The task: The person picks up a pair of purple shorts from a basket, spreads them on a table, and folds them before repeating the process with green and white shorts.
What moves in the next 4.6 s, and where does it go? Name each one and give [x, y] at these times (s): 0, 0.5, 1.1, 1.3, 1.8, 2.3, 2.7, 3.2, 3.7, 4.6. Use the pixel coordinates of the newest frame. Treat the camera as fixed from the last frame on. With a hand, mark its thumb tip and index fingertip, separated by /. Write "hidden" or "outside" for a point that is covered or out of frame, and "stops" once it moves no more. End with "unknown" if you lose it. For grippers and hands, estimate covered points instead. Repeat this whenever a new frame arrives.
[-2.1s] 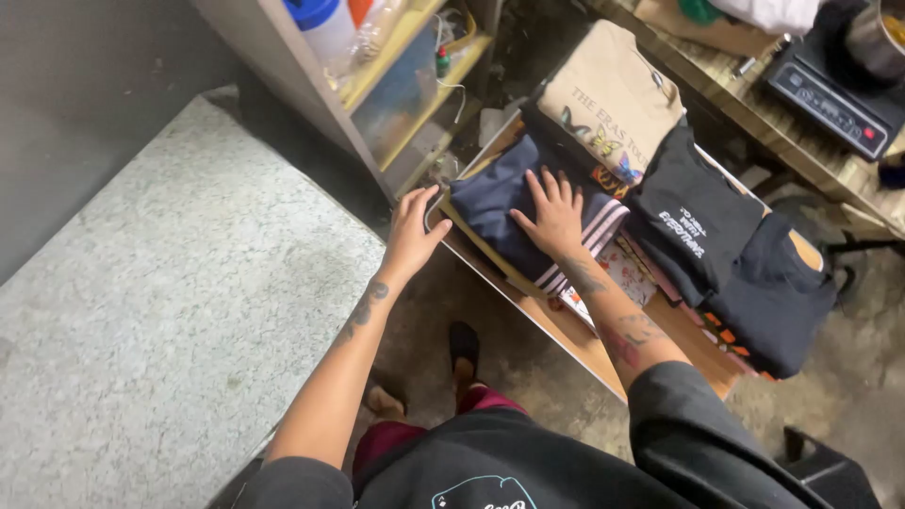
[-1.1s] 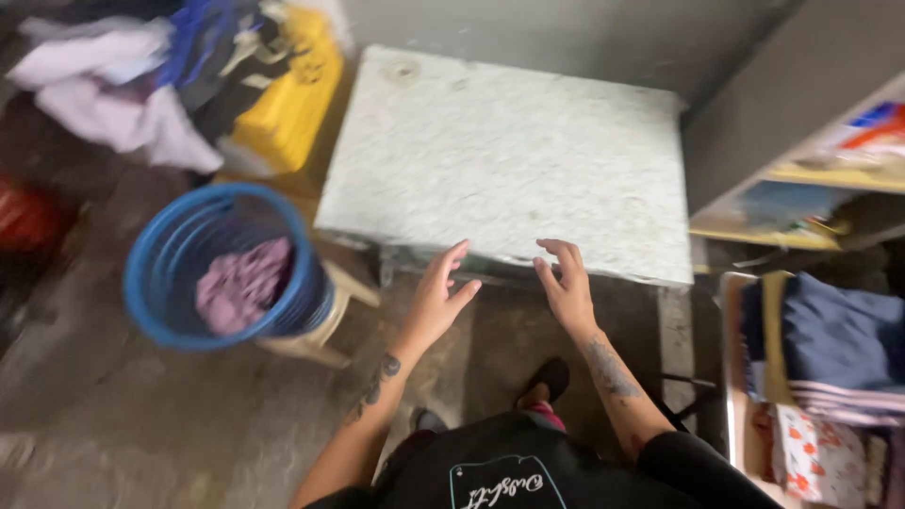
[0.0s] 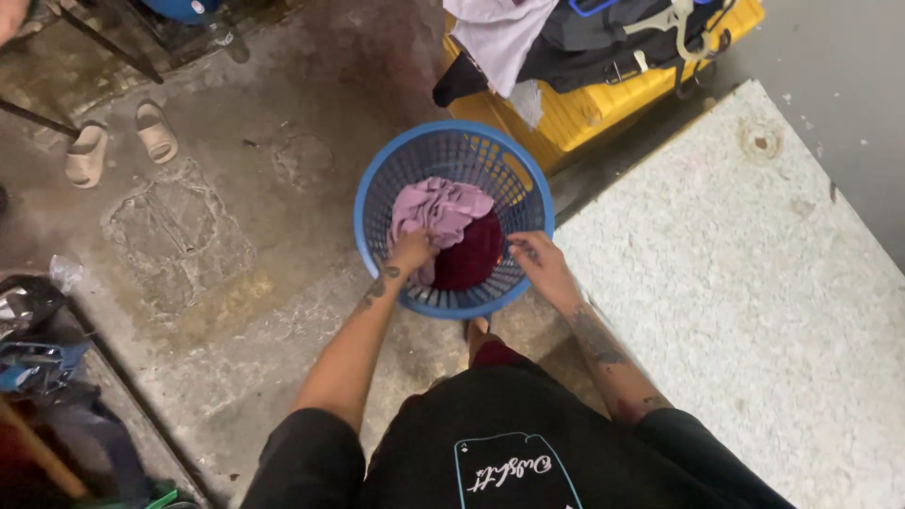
pinkish-purple shorts: [440, 212] [444, 227] [461, 224] [488, 332] [637, 378] [853, 330] [829, 297] [829, 342] [900, 374] outside
left hand: [436, 240]/[434, 235] [431, 235]/[430, 224] [422, 214]/[419, 150] [520, 348]/[514, 256] [644, 302]/[680, 281] [797, 180]/[776, 184] [850, 152]/[834, 142] outside outside outside
right hand: [512, 250]/[510, 237] [492, 235]/[489, 227] [515, 232]/[501, 229] [549, 243]/[543, 197] [895, 390]/outside outside outside outside outside outside

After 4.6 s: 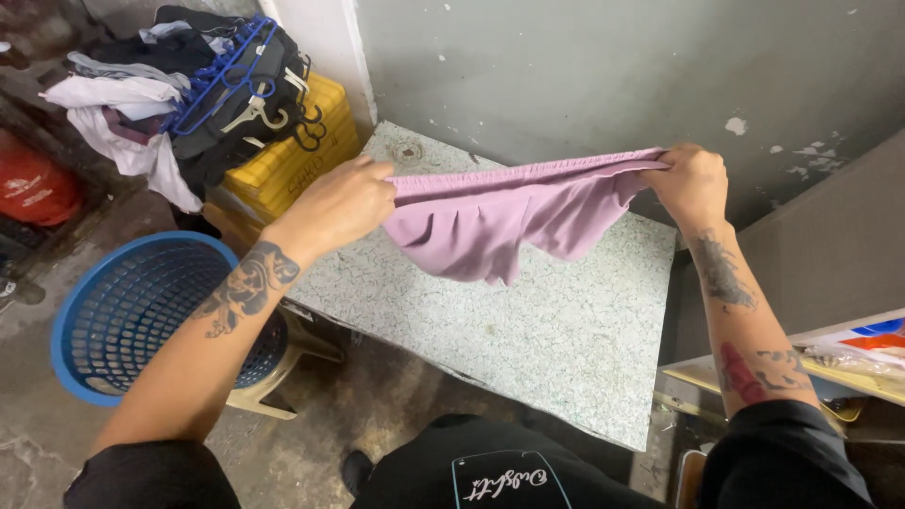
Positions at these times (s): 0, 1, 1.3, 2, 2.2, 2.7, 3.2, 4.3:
pinkish-purple shorts: [509, 212] [488, 258] [480, 273] [479, 312] [483, 314] [471, 275] [470, 270] [449, 285]
left hand: [382, 202]/[377, 204] [385, 199]/[391, 159] [434, 208]/[431, 203] [495, 262]/[493, 255] [498, 267]/[500, 258] [462, 224]/[471, 209] [424, 207]/[427, 197] [481, 238]/[460, 225]
right hand: [644, 171]/[654, 166] [620, 229]/[602, 219] [547, 233]/[536, 236] [505, 255]/[495, 258] [514, 255]/[495, 257] [535, 262]/[541, 225] [516, 244]/[535, 236] [500, 232]/[502, 217]

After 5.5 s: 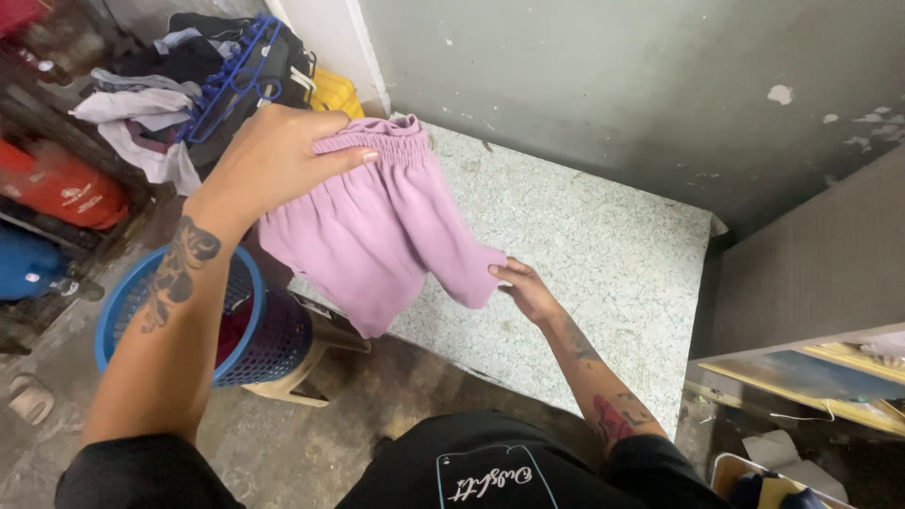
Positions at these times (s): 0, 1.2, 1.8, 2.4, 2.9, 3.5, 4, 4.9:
pinkish-purple shorts: [378, 226] [338, 228] [405, 254] [489, 286] [470, 285] [467, 285] [468, 293] [510, 286]
left hand: [369, 159]/[334, 144] [291, 170]/[258, 168] [346, 223]/[336, 211] [416, 251]/[405, 260] [528, 302]/[529, 279] [416, 273]/[407, 257] [409, 278]/[393, 262] [534, 321]/[534, 294]
right hand: [491, 268]/[484, 263] [498, 227]/[491, 234] [569, 250]/[568, 250] [577, 224]/[580, 218] [553, 245]/[560, 240] [519, 305]/[517, 291] [522, 324]/[523, 294] [543, 333]/[543, 316]

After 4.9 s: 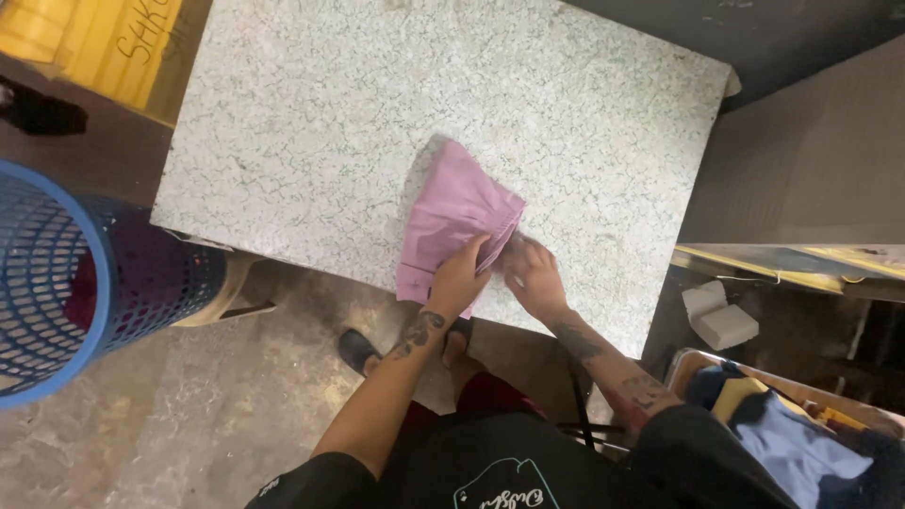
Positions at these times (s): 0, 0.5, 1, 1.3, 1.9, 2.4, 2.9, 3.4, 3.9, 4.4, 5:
pinkish-purple shorts: [455, 215] [459, 223] [468, 247] [528, 297] outside outside [787, 501] [815, 500] stops
maroon shorts: [82, 291] [82, 291] [82, 291] [82, 291] [82, 291] [82, 291] [82, 291] [82, 291] [82, 291] [82, 291] [153, 285]
left hand: [487, 271]/[486, 235] [435, 268]/[431, 252] [427, 299]/[420, 271] [479, 346]/[478, 305] [735, 504]/[734, 478] [720, 470]/[721, 442] [715, 478]/[726, 451] outside/[658, 486] outside outside/[38, 489] [149, 305]/[147, 291]
right hand: [499, 277]/[499, 254] [473, 241]/[499, 244] [493, 244]/[491, 249] [564, 311]/[563, 292] outside outside outside/[857, 506] outside [396, 482]/[392, 453] [161, 423]/[146, 400] [72, 304]/[67, 296]

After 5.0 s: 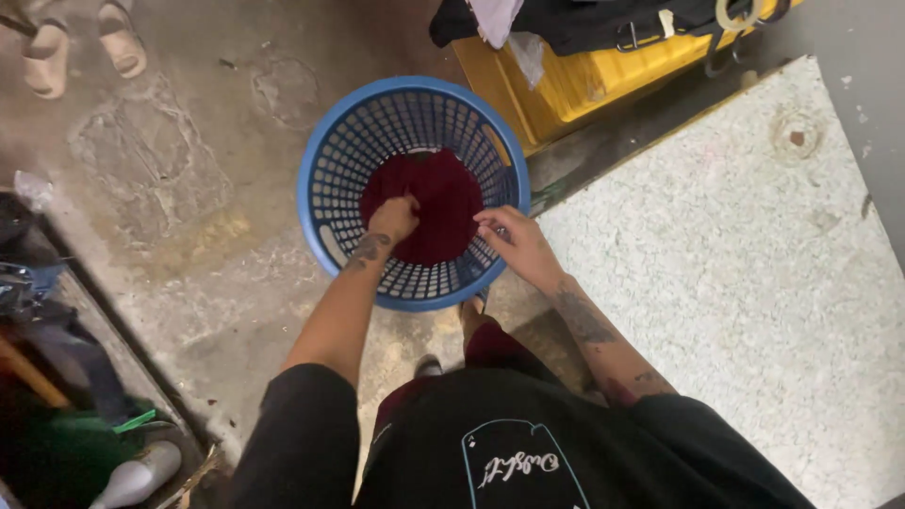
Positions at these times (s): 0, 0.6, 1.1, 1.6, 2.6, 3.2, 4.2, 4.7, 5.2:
maroon shorts: [427, 206] [423, 198] [455, 236] outside outside outside outside outside outside
left hand: [413, 219]/[417, 206] [431, 239]/[434, 223] [388, 262]/[389, 231] outside outside outside outside outside outside
right hand: [482, 231]/[477, 219] [486, 219]/[481, 204] [491, 199]/[490, 177] [497, 449]/[467, 413] outside outside outside outside outside

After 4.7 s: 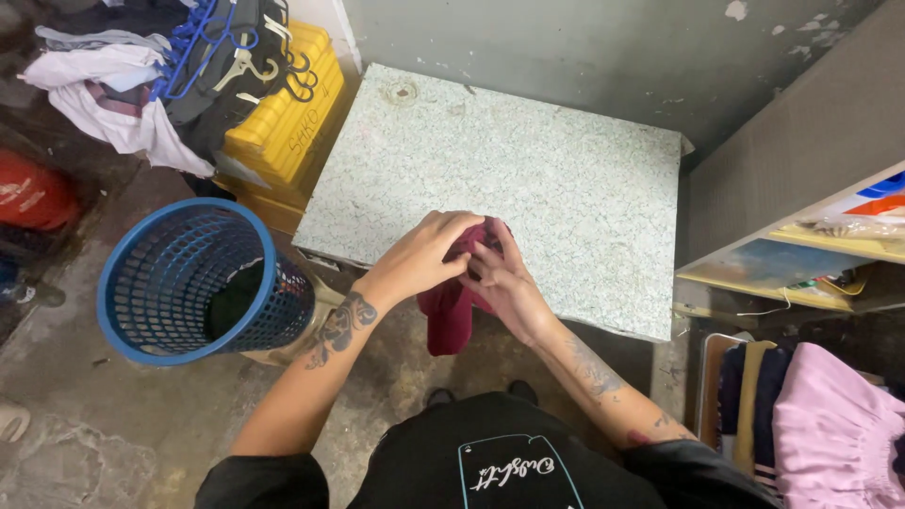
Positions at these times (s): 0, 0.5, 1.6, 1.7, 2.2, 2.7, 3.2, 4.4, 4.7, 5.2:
maroon shorts: [454, 290] [453, 276] [495, 269] [482, 270] [399, 240] [343, 247] [326, 233] [445, 147] [466, 159] [469, 208]
left hand: [468, 256]/[480, 213] [451, 239]/[466, 195] [487, 252]/[491, 157] [483, 244]/[483, 170] [410, 205]/[388, 165] [338, 201]/[311, 160] [276, 196]/[238, 157] [398, 125]/[378, 109] [412, 139]/[399, 136] [461, 193]/[462, 178]
right hand: [486, 281]/[495, 218] [500, 278]/[490, 234] [476, 236]/[469, 199] [474, 230]/[481, 198] [513, 226]/[502, 227] [398, 267]/[376, 273] [421, 218]/[408, 212] [530, 156]/[538, 157] [549, 129]/[554, 127] [504, 171]/[511, 159]

